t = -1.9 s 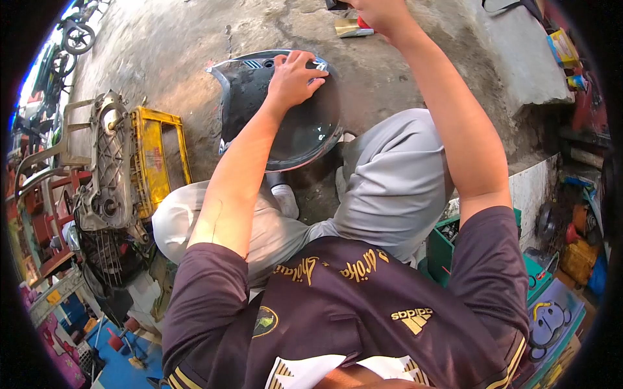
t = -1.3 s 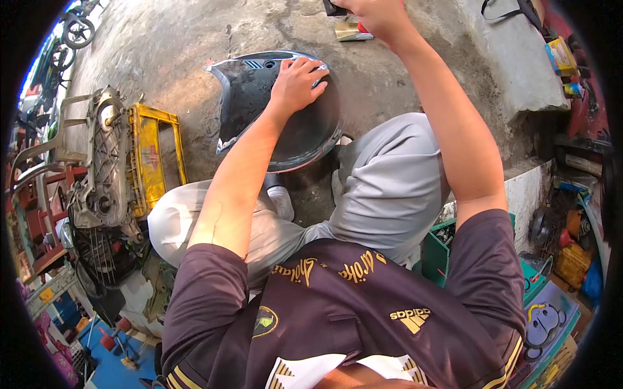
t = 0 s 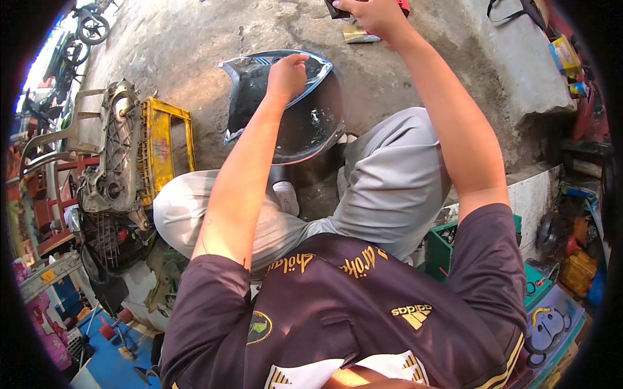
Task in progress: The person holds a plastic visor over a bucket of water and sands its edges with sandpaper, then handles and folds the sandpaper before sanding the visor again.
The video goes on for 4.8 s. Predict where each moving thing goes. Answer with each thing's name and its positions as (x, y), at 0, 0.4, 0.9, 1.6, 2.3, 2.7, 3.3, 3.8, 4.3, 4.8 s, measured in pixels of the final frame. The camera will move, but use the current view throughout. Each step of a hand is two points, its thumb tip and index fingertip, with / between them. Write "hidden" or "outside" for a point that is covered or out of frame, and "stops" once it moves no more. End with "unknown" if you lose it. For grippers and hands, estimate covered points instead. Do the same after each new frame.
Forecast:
small folded piece of sandpaper: (337, 9) (334, 7) (352, 44) (320, 70) hidden hidden hidden hidden hidden (327, 61)
left hand: (303, 65)/(302, 56) (312, 90)/(323, 73) (290, 82)/(297, 55) (298, 94)/(301, 63) stops
right hand: (336, 6)/(343, 4) (333, 5)/(338, 3) (352, 44)/(357, 43) (329, 76)/(321, 63) (329, 117)/(319, 109) (330, 120)/(309, 111) (326, 119)/(317, 119) (320, 121)/(313, 119) (320, 119)/(311, 119) (322, 66)/(322, 62)

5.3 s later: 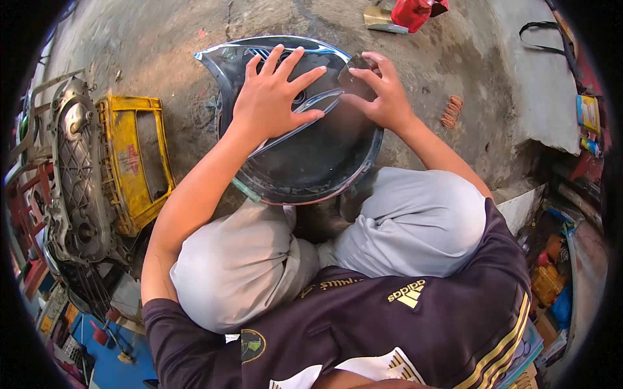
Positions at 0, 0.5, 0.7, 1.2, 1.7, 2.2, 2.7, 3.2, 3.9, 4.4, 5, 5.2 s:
small folded piece of sandpaper: (356, 77) (367, 77) (366, 80) (360, 82) (354, 90) (345, 90) (350, 71) (360, 64) (364, 73) (357, 74) (371, 71) (374, 75)
right hand: (344, 98)/(351, 72) (365, 84)/(364, 67) (366, 87)/(360, 71) (368, 92)/(357, 75) (372, 94)/(359, 76) (367, 100)/(351, 85) (363, 84)/(352, 69) (354, 65)/(357, 49) (365, 78)/(363, 67) (363, 82)/(356, 74) (354, 97)/(354, 71) (350, 99)/(354, 73)

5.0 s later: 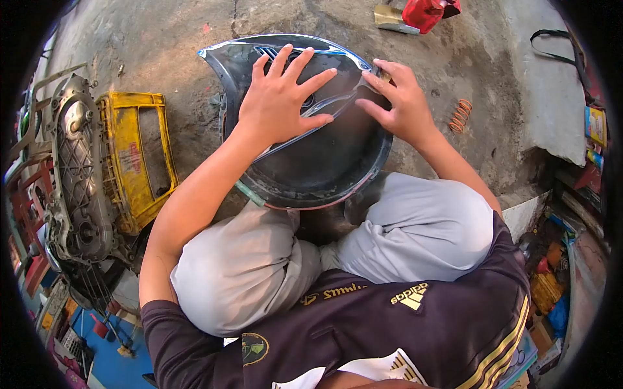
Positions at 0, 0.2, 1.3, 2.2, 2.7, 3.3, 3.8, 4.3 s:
small folded piece of sandpaper: (383, 76) (385, 80) (365, 82) (364, 85) (371, 82) (368, 89) (360, 94) (360, 94)
right hand: (364, 101)/(365, 74) (360, 104)/(365, 76) (373, 87)/(361, 70) (375, 90)/(365, 76) stops

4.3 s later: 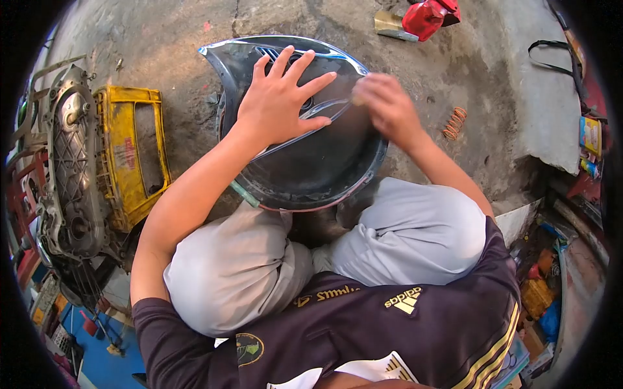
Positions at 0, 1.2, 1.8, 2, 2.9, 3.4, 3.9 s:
small folded piece of sandpaper: (358, 98) (367, 82) (368, 82) (366, 82) (367, 83) (368, 86) (363, 95)
right hand: (374, 99)/(361, 83) (379, 99)/(365, 82) (375, 96)/(363, 83) (374, 91)/(367, 75) (360, 95)/(370, 78) (372, 93)/(367, 76) (373, 104)/(365, 95)

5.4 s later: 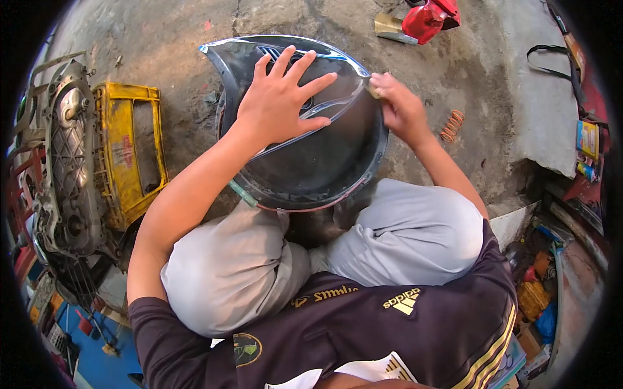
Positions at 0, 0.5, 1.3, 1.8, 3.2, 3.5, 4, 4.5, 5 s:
small folded piece of sandpaper: (374, 90) (366, 92) (368, 88) (366, 87) (366, 87) (365, 90) (364, 90) (356, 99) (356, 97)
right hand: (384, 98)/(375, 90) (371, 102)/(366, 87) (375, 95)/(371, 88) (378, 96)/(371, 88) (377, 100)/(369, 89) (373, 102)/(365, 95) (377, 99)/(369, 92) (368, 109)/(358, 102) (367, 106)/(357, 100)

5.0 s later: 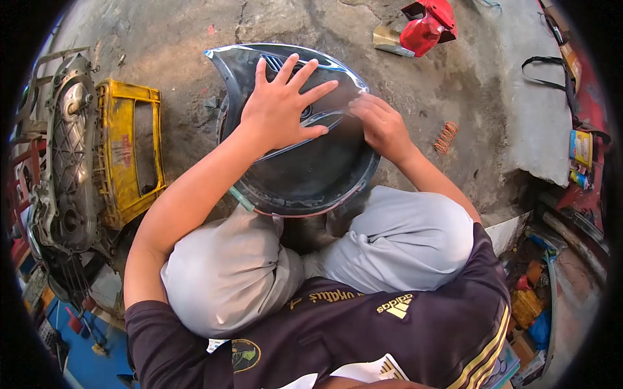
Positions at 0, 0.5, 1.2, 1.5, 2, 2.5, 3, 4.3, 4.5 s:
small folded piece of sandpaper: (352, 108) (355, 109) (353, 109) (352, 109) (354, 106) (358, 104) (359, 104) (366, 96) (358, 104)
right hand: (362, 117)/(354, 110) (370, 114)/(362, 106) (365, 115)/(358, 108) (365, 116)/(356, 110) (367, 115)/(358, 106) (370, 109)/(364, 103) (368, 111)/(362, 106) (370, 102)/(368, 94) (370, 107)/(365, 101)

